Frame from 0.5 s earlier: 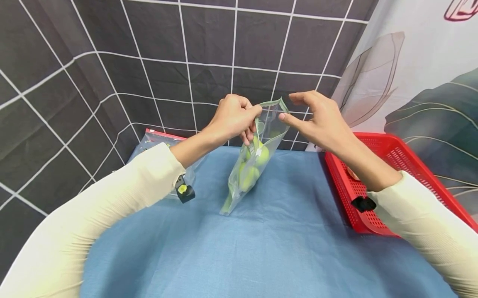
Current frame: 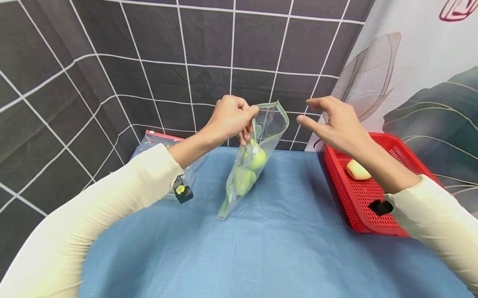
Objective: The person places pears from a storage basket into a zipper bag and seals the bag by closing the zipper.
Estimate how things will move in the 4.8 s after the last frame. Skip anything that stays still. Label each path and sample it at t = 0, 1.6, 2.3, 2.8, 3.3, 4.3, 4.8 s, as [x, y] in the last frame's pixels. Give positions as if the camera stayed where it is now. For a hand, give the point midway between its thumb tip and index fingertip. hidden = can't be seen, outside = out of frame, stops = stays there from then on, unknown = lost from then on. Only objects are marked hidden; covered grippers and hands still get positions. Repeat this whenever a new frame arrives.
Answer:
pale yellow pear: [358, 170] [361, 169] [362, 170] [364, 167] [366, 164] [351, 136] [327, 126]
right hand: [306, 111] [365, 164] [368, 171] unknown

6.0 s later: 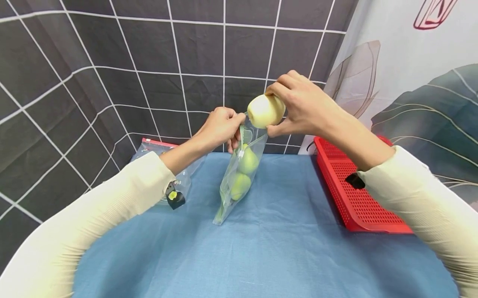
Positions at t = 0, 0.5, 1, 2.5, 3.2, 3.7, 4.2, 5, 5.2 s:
green pear: [247, 161] [247, 161] [233, 166] [234, 165] [232, 165] [234, 166] [235, 177] [224, 185] [225, 186]
pale yellow pear: [266, 111] [258, 125] [241, 182] hidden [238, 182] [243, 181] [256, 173] [247, 171] [246, 173]
left hand: [245, 125] [241, 123] [243, 124] [243, 125] [232, 117] [232, 122] [223, 129] [217, 114] [217, 120]
right hand: [273, 112] [265, 119] [272, 116] [232, 182] [253, 170] [272, 155] [291, 134] [300, 126] [298, 128]

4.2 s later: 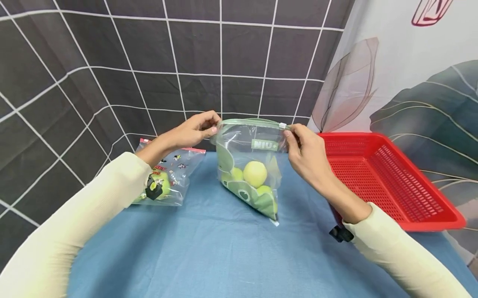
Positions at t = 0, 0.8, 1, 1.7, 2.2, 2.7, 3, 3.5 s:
clear zipper bag with green cartoon print: [249, 164] [245, 158] [245, 159] [239, 163] [240, 164] stops
green pear: [233, 177] [222, 185] [223, 186] [219, 187] stops
pale yellow pear: [255, 173] [245, 171] [244, 173] [241, 175] stops
left hand: [221, 128] [214, 113] [214, 120] [253, 119] [280, 132] [267, 135] [252, 134] [222, 131]
right hand: [289, 133] [298, 124] [296, 126] [286, 133] [285, 135] [282, 139] [282, 141] [287, 140]

